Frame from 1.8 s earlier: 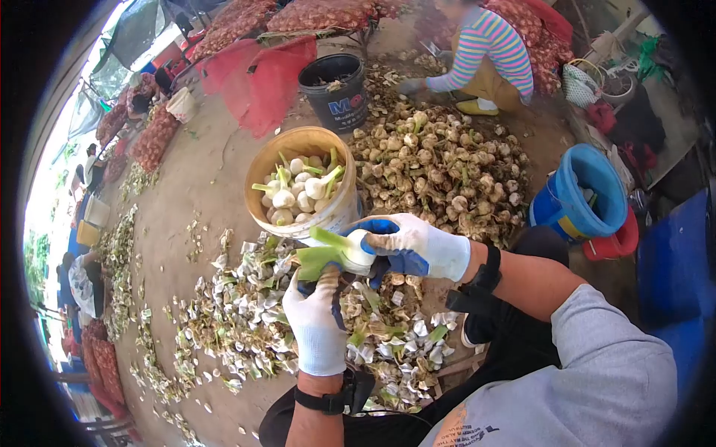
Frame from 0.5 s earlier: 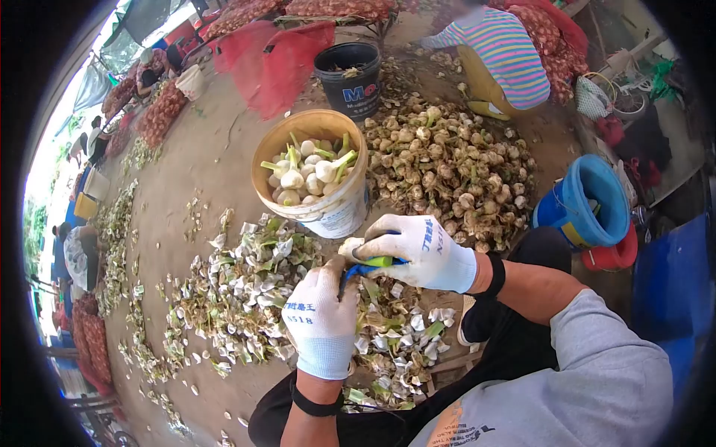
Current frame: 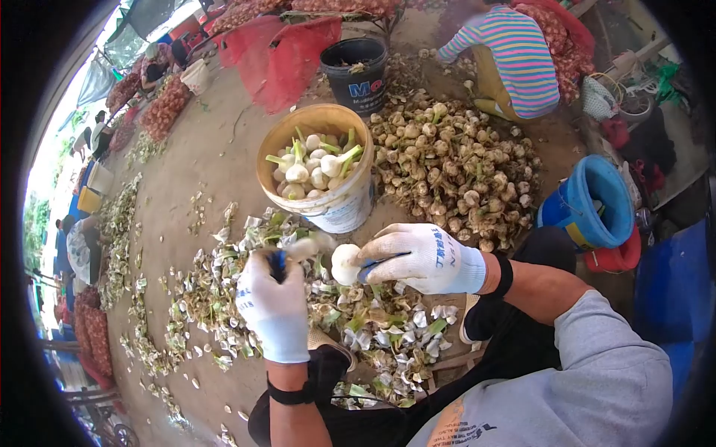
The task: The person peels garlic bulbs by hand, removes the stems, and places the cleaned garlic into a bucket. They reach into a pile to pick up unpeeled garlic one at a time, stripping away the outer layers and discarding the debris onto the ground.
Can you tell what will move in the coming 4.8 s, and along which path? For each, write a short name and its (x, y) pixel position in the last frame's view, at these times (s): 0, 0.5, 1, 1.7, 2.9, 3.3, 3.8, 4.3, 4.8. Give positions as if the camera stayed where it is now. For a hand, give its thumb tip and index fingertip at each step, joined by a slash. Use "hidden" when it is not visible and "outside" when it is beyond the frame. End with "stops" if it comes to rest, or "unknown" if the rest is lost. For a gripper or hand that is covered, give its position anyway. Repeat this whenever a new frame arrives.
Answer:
white garlic bulb with green stem: (347, 264) (346, 206) hidden hidden hidden hidden hidden hidden hidden
garlic bulb with thick green stem: hidden (369, 271) (373, 264) (378, 254) (378, 230) (379, 221) (372, 219) (406, 179) (375, 226)
left hand: (285, 261)/(276, 260) (261, 290)/(252, 283) (266, 291)/(255, 286) (377, 286)/(364, 276) (351, 227)/(348, 226) (354, 247)/(350, 230) (342, 247)/(343, 234) (302, 242)/(295, 234) (356, 260)/(340, 240)
right hand: (391, 276)/(370, 276) (363, 208)/(357, 196) (368, 267)/(376, 257) (393, 282)/(366, 244) (382, 261)/(369, 203) (394, 205)/(369, 207) (390, 202)/(378, 205) (427, 151)/(406, 162) (391, 230)/(375, 205)

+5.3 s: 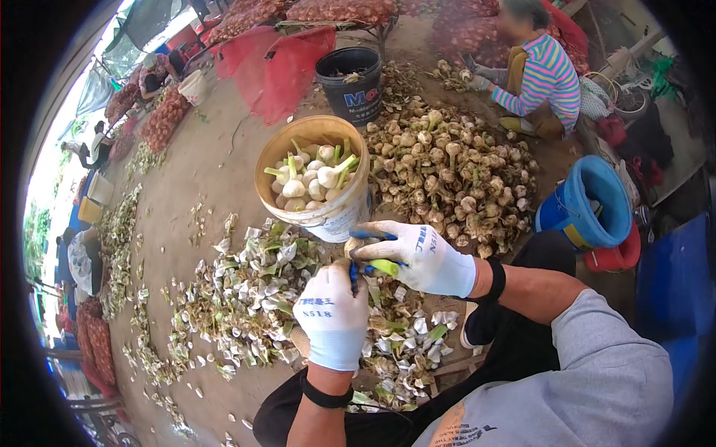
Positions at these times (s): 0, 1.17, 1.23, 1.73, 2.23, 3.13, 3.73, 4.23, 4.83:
garlic bulb with thick green stem: (359, 250) (378, 245) (378, 245) (487, 181) hidden hidden hidden hidden hidden
small garlic bulb with stem: hidden hidden hidden hidden hidden hidden (389, 240) (380, 231) (376, 216)
left hand: (353, 276)/(344, 265) (349, 260)/(339, 257) (331, 255)/(321, 251) (300, 256)/(295, 246) (267, 260)/(257, 258) (315, 316)/(306, 304) (394, 271)/(383, 265) (384, 267)/(374, 265) (328, 239)/(340, 249)
right hand: (374, 265)/(356, 251) (395, 231)/(384, 224) (401, 232)/(389, 221) (511, 171)/(497, 165) (557, 176)/(552, 179) (390, 261)/(391, 254) (391, 269)/(369, 225) (388, 263)/(361, 202) (385, 243)/(364, 191)

